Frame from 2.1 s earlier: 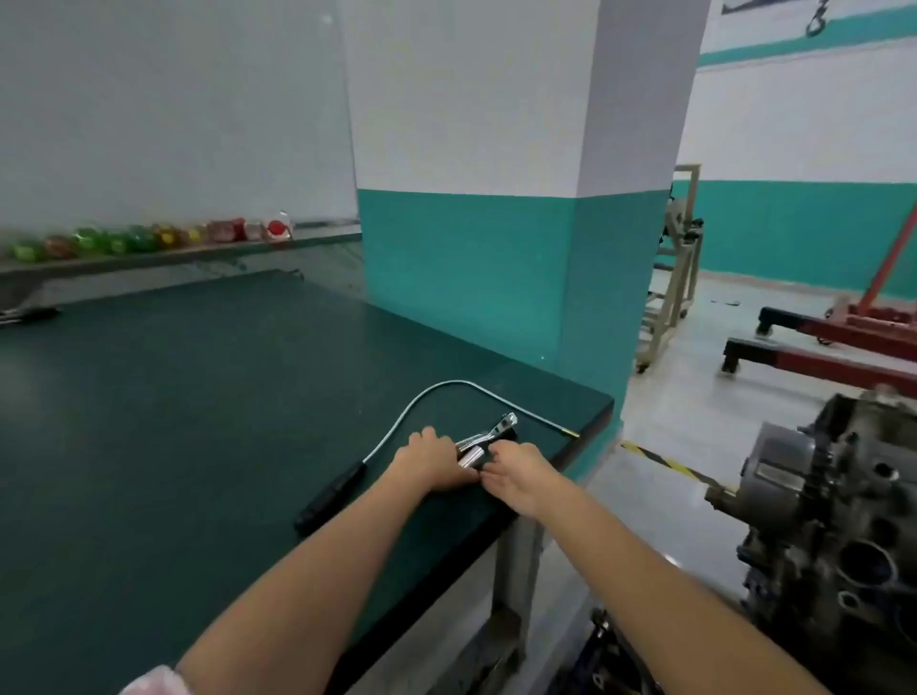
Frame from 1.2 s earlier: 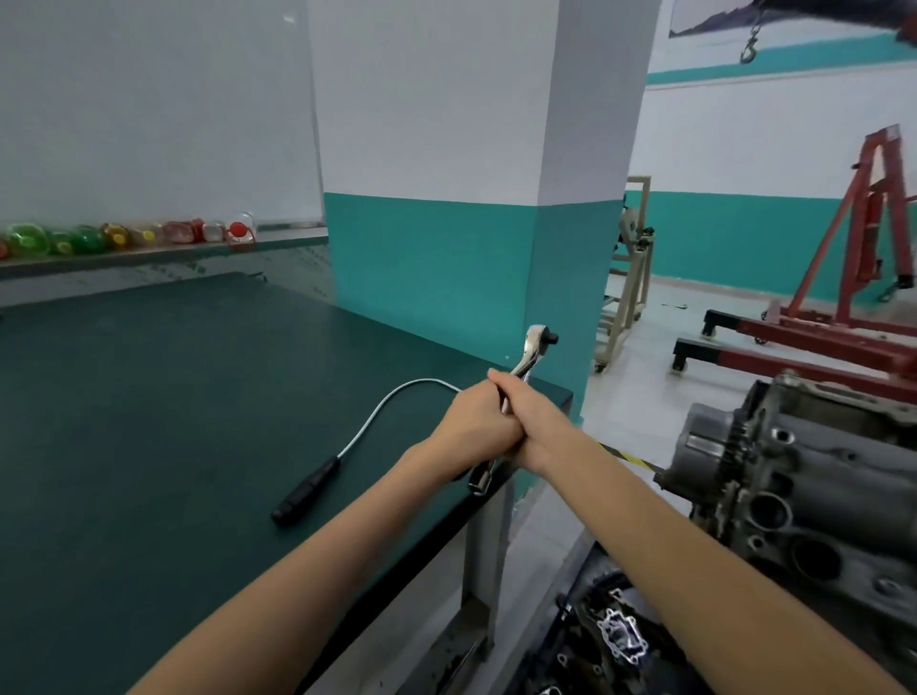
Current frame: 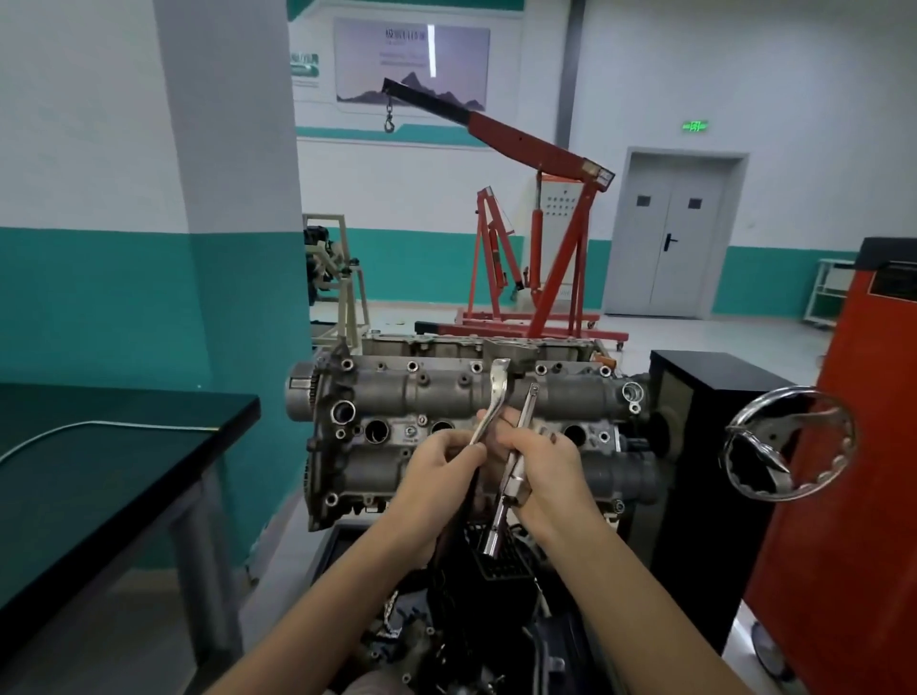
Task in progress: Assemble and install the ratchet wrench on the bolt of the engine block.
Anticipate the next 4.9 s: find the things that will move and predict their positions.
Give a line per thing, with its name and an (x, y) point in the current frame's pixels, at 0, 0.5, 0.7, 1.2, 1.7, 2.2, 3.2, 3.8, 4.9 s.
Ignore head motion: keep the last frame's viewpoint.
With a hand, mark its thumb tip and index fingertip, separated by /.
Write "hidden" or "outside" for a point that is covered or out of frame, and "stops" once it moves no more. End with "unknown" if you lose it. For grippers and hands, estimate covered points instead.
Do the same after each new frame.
chrome ratchet wrench with black grip: (470, 453) (425, 493) (417, 508) (391, 535) (400, 522) (394, 470) (408, 445) (428, 438) (349, 453)
long chrome extension bar: (512, 470) (526, 419) (526, 396) (520, 383) (529, 375) (518, 359) (556, 386) (548, 374) (448, 370)
chrome deep socket: (516, 479) (542, 427) (542, 407) (526, 396) (534, 386) (507, 378) (555, 386) (542, 374) (550, 363)
left hand: (484, 447)/(490, 448) (450, 446)/(454, 447) (451, 451)/(447, 463) (433, 442)/(426, 434) (441, 438)/(427, 427) (426, 410)/(417, 402) (464, 380)/(460, 369) (468, 369)/(459, 370) (395, 354)/(383, 371)
right hand: (489, 434)/(478, 410) (558, 349)/(540, 361) (569, 339)/(567, 372) (553, 331)/(559, 371) (560, 326)/(568, 365) (536, 323)/(539, 360) (569, 374)/(581, 378) (553, 359)/(556, 354) (564, 336)/(578, 342)

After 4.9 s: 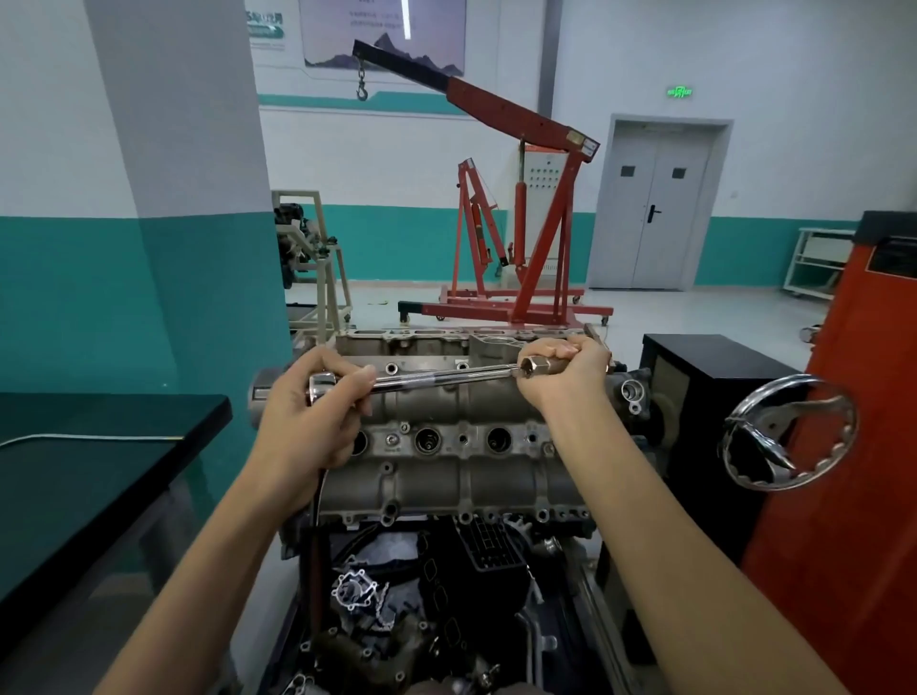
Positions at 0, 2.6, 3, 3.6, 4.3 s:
chrome ratchet wrench with black grip: (317, 487) (309, 665) (331, 627) (369, 552) (427, 370)
left hand: (368, 366)/(354, 389) (374, 480)/(361, 492) (376, 454)/(355, 481) (367, 415)/(351, 439) (336, 457)/(352, 427)

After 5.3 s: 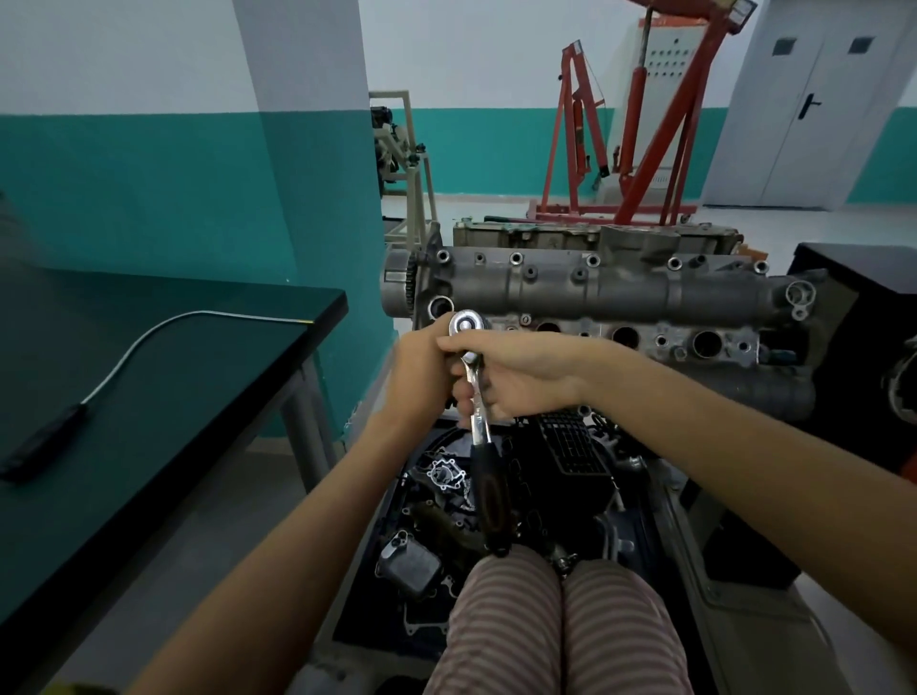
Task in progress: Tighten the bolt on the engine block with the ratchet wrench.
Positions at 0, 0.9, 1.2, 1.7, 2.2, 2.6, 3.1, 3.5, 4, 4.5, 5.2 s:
chrome ratchet wrench with black grip: (481, 430) (546, 373) (546, 373) (541, 383) (534, 393) (471, 432) (474, 431) (463, 430) (478, 431) (489, 434) (581, 349)
left hand: (456, 344)/(466, 353) (467, 342)/(473, 343) (473, 336)/(481, 332) (477, 337)/(480, 333) (476, 337)/(471, 342) (468, 339)/(461, 353) (470, 338)/(468, 347) (474, 339)/(476, 331) (463, 343)/(458, 356) (477, 345)/(484, 337) (474, 340)/(466, 346)
right hand: (427, 337)/(454, 370) (438, 312)/(481, 348) (443, 310)/(479, 343) (443, 298)/(471, 351) (444, 294)/(473, 355) (460, 301)/(451, 353) (454, 305)/(443, 361) (440, 326)/(436, 361) (439, 325)/(450, 360) (439, 381)/(464, 361) (501, 326)/(506, 312)

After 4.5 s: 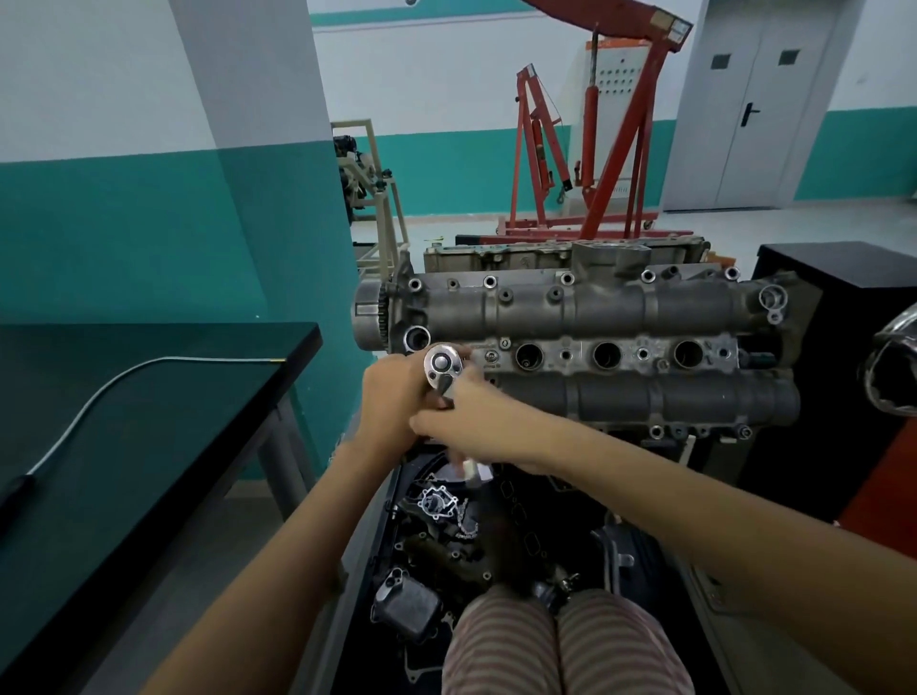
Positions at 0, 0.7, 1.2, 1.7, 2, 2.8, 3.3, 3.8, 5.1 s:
chrome ratchet wrench with black grip: (477, 469) (564, 371) (560, 387) (547, 401) (489, 457) (551, 397) (558, 387) (557, 391) (549, 414)
left hand: (457, 376)/(464, 365) (454, 370)/(446, 377) (442, 374)/(437, 385) (440, 372)/(432, 391) (442, 373)/(438, 388) (457, 366)/(451, 370) stops
right hand: (419, 418)/(444, 393) (480, 355)/(484, 340) (440, 369)/(470, 356) (412, 348)/(468, 367) (421, 323)/(435, 385) (458, 376)/(468, 351) (475, 361)/(490, 359) (481, 367)/(506, 374) (476, 387)/(494, 394)

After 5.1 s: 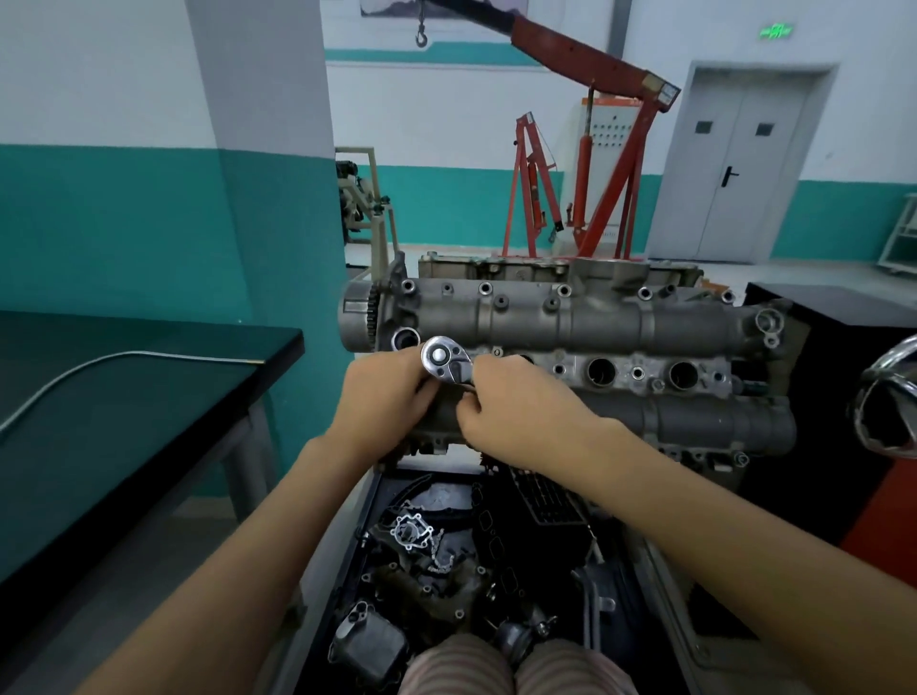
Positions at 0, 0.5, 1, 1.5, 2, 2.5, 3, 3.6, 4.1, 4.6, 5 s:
chrome ratchet wrench with black grip: (542, 424) (548, 419) (563, 391) (560, 389) (562, 387) (560, 390) (525, 434) (556, 394) (559, 344) (541, 401) (447, 477)
left hand: (435, 370)/(434, 373) (440, 368)/(427, 383) (458, 360)/(432, 364) (452, 363)/(427, 374) (452, 361)/(428, 372) (446, 367)/(426, 378) (440, 369)/(424, 382) (440, 364)/(427, 381) (441, 367)/(414, 389) (437, 365)/(425, 372) (422, 374)/(418, 395)
right hand: (466, 390)/(485, 396) (470, 385)/(490, 402) (482, 375)/(508, 388) (490, 372)/(495, 371) (474, 358)/(500, 362) (484, 359)/(517, 363) (464, 388)/(481, 392) (470, 369)/(474, 348) (404, 349)/(468, 365) (401, 317)/(452, 376) (426, 326)/(409, 390)

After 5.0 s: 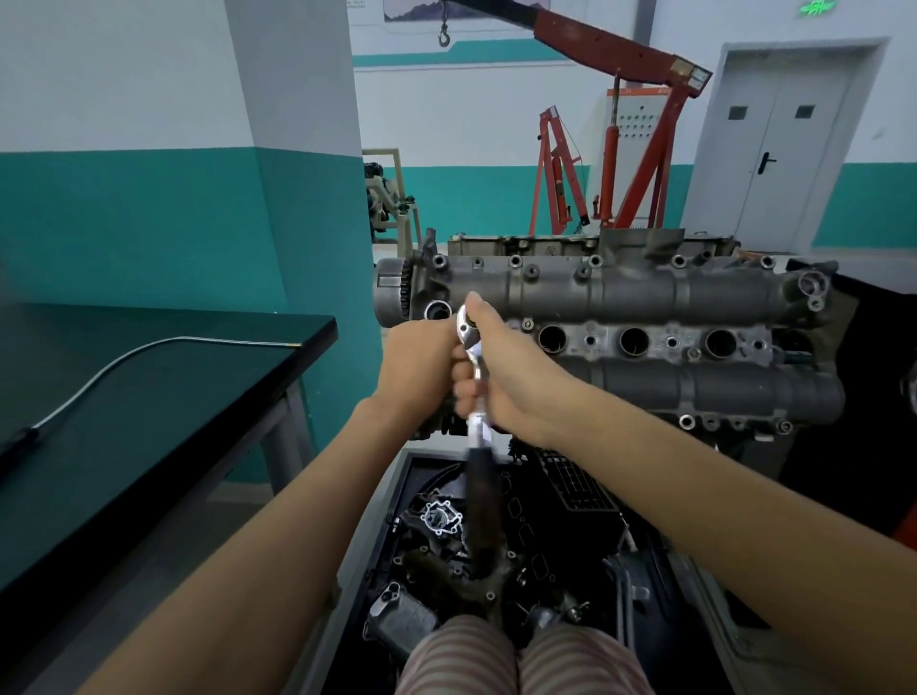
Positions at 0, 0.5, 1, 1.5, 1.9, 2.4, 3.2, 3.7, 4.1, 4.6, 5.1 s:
chrome ratchet wrench with black grip: (480, 437) (546, 415) (596, 319) (497, 427) (569, 377) (589, 299) (589, 347) (595, 318) (444, 425) (537, 408) (583, 364)
left hand: (453, 342)/(451, 358) (458, 338)/(453, 355) (468, 330)/(453, 342) (452, 335)/(448, 355) (450, 333)/(448, 347) (469, 328)/(455, 339) (470, 330)/(464, 340) (471, 331)/(464, 329) (455, 349)/(447, 355) (465, 335)/(469, 353) (470, 328)/(464, 334)
right hand: (458, 287)/(442, 350) (463, 298)/(477, 346) (442, 296)/(525, 330) (457, 281)/(452, 356) (444, 291)/(486, 323) (415, 298)/(504, 326) (436, 273)/(495, 334) (434, 275)/(500, 328) (459, 281)/(436, 341) (465, 272)/(466, 344) (443, 273)/(491, 338)

